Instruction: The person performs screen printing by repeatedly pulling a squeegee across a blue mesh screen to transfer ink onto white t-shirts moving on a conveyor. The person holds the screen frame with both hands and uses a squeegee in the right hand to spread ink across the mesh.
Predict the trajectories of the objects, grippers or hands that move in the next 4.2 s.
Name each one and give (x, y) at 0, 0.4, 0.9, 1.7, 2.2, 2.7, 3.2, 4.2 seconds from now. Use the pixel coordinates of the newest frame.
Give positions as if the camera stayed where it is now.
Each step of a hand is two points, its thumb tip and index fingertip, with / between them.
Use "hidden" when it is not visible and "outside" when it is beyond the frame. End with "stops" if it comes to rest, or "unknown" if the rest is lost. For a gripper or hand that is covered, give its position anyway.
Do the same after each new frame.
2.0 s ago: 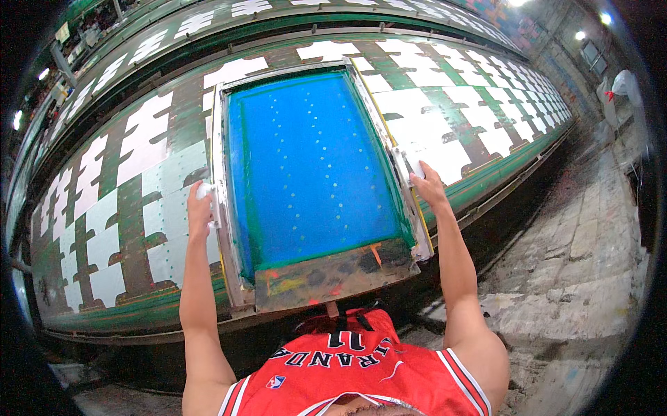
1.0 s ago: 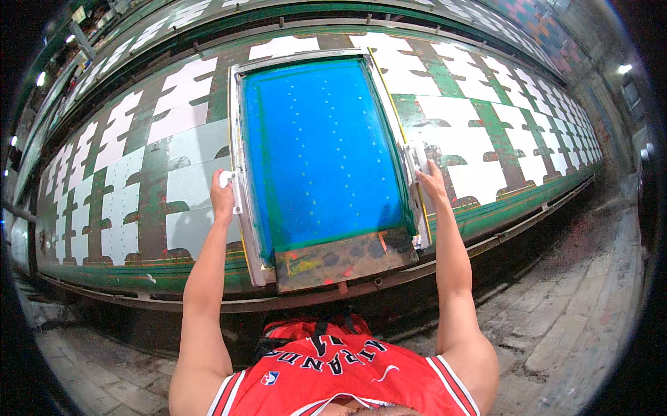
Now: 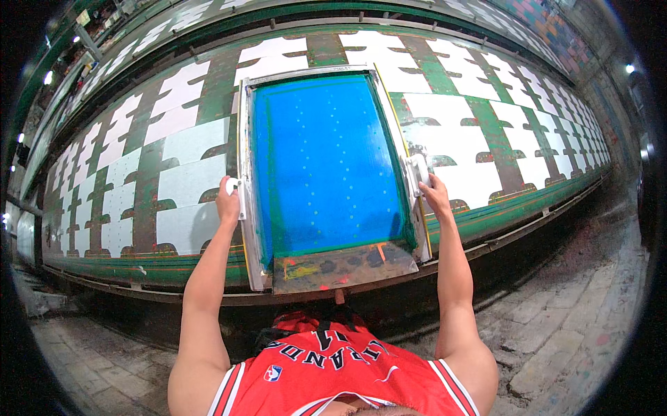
paint-stained wooden squeegee: (345, 267) (342, 267) (336, 268) (336, 268) (336, 268) (336, 268) (343, 266) (332, 237)
right hand: (418, 183)/(425, 175) (409, 192)/(417, 179) (331, 265)/(332, 254) (281, 280)/(265, 257) (556, 363)/(510, 345) (355, 310)/(362, 286) (365, 281)/(350, 266) (339, 245)/(338, 241)

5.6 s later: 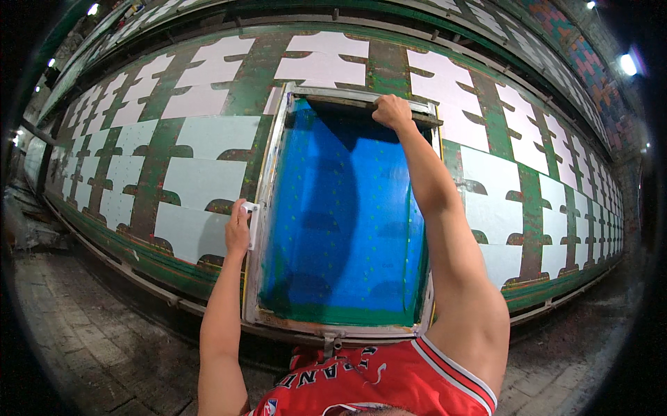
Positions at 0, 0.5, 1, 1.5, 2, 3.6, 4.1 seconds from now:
blue mesh printing screen with metal frame: (348, 208) (348, 213) (354, 215) (353, 215) (355, 217) (471, 223) (507, 239)
paint-stained wooden squeegee: (363, 104) (370, 175) (345, 300) (340, 315) (334, 317) (436, 334) (474, 334)
left hand: (241, 207)/(244, 200) (242, 205)/(245, 197) (246, 201)/(246, 190) (249, 202)/(245, 187) (245, 205)/(239, 190) (331, 199)/(325, 197) (406, 210)/(400, 208)
right hand: (380, 112)/(380, 110) (376, 181)/(377, 177) (347, 318)/(349, 309) (349, 347)/(340, 328) (449, 255)/(450, 248) (531, 262)/(529, 254) (550, 270)/(547, 267)

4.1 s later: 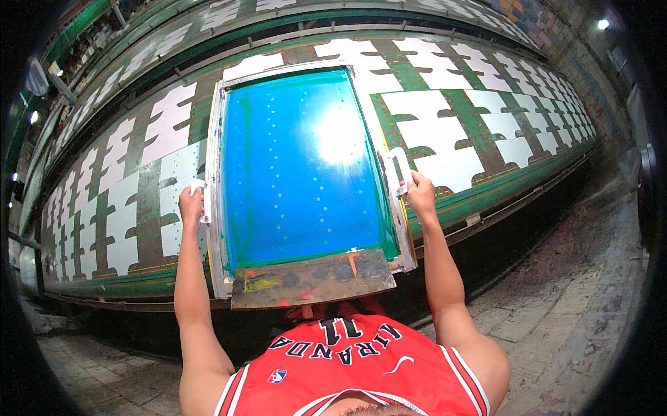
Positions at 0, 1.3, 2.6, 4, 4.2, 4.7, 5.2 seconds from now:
blue mesh printing screen with metal frame: (298, 172) (392, 139) (426, 145) (433, 151) (433, 151) (433, 149) (424, 147)
paint-stained wooden squeegee: (314, 280) (413, 232) (448, 226) (457, 221) (455, 221) (454, 218) (452, 212)
left hand: (198, 189)/(199, 189) (290, 158)/(289, 156) (351, 166)/(348, 170) (372, 162)/(362, 152) (374, 162)/(364, 149) (370, 162)/(362, 150) (364, 165)/(357, 154)
right hand: (409, 180)/(401, 179) (473, 148)/(467, 144) (486, 155)/(483, 155) (478, 225)/(473, 211) (483, 223)/(475, 211) (482, 222)/(472, 209) (477, 210)/(472, 202)

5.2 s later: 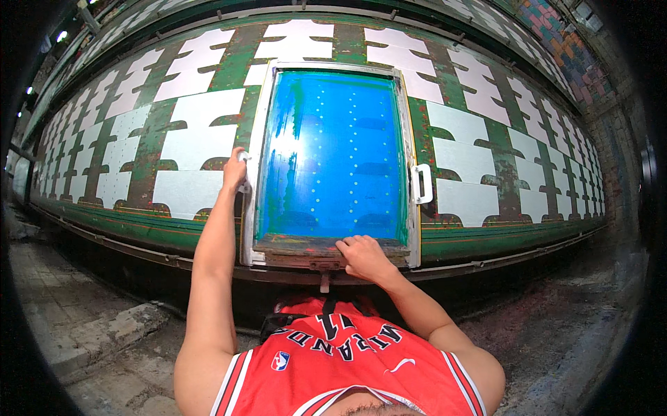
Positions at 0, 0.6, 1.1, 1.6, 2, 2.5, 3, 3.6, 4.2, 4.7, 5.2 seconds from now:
paint-stained wooden squeegee: (332, 249) (332, 245) (337, 256) (336, 244) (338, 181) (342, 105) (342, 76) (343, 118) (333, 244) (331, 260) (329, 259)
right hand: (349, 261)/(344, 248) (340, 254)/(341, 247) (347, 268)/(346, 261) (341, 253)/(341, 245) (347, 186)/(344, 180) (347, 107)/(347, 104) (352, 78)/(352, 76) (351, 119)/(350, 118) (338, 252)/(339, 245) (340, 276)/(335, 258) (422, 202)/(428, 190)

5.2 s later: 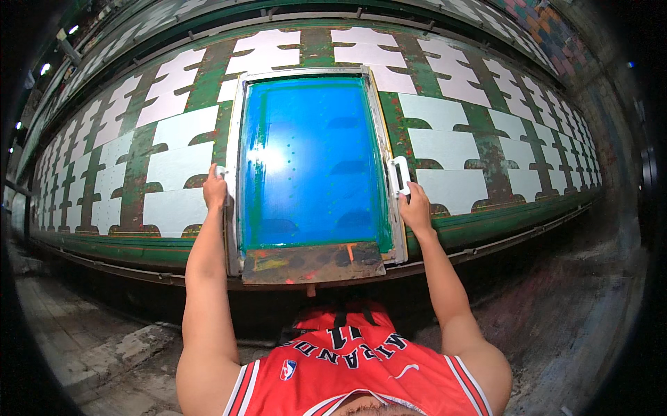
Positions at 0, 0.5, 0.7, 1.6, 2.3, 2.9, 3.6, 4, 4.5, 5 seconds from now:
blue mesh printing screen with metal frame: (311, 168) (310, 166) (310, 166) (358, 141) (435, 147) (442, 149) (501, 159) (496, 165) (506, 159) (515, 152)
paint-stained wooden squeegee: (314, 263) (314, 266) (313, 265) (359, 255) (441, 251) (445, 248) (510, 242) (504, 246) (513, 234) (526, 217)
left hand: (220, 176)/(214, 163) (217, 178)/(212, 171) (218, 177)/(213, 172) (232, 149)/(229, 143) (327, 145)/(320, 141) (334, 147)/(328, 140) (438, 162)/(429, 152) (431, 166)/(423, 156) (444, 152)/(434, 145) (471, 148)/(460, 137)
right hand: (401, 195)/(407, 183) (405, 186)/(408, 174) (404, 186)/(406, 177) (447, 170)/(445, 167) (503, 174)/(501, 169) (505, 175)/(503, 172) (537, 176)/(535, 172) (532, 181)/(531, 176) (542, 173)/(542, 171) (547, 166)/(546, 160)

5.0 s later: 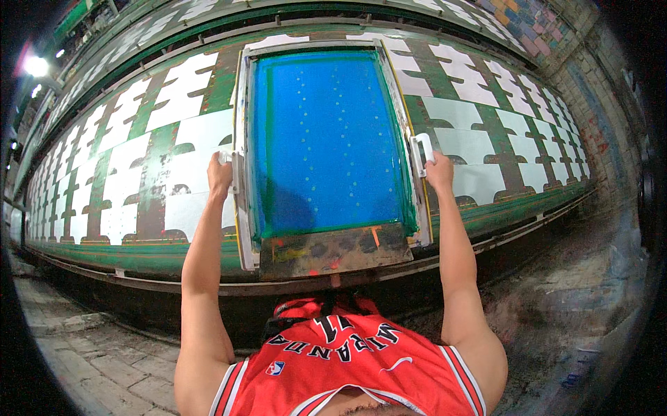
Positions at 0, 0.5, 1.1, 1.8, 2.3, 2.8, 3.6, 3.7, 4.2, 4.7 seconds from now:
blue mesh printing screen with metal frame: (326, 149) (337, 156) (341, 162) (347, 164) (345, 167) (347, 166) (349, 170) (350, 170) (346, 164) (341, 165)
paint-stained wooden squeegee: (336, 252) (346, 258) (350, 259) (356, 257) (359, 257) (362, 250) (377, 253) (378, 248) (362, 168) (346, 100)
left hand: (227, 163)/(219, 152) (238, 173)/(232, 166) (248, 177)/(238, 170) (254, 177)/(245, 172) (256, 179)/(250, 166) (258, 174)/(252, 163) (261, 173)/(255, 161) (260, 174)/(255, 162) (259, 178)/(253, 167) (259, 182)/(253, 172)
right hand: (430, 160)/(432, 150) (429, 175)/(431, 167) (435, 179)/(434, 172) (436, 179)/(436, 173) (414, 195)/(417, 182) (381, 260)/(375, 248) (389, 257)/(386, 248) (390, 250)/(386, 241) (374, 170)/(370, 166) (355, 103)/(350, 99)

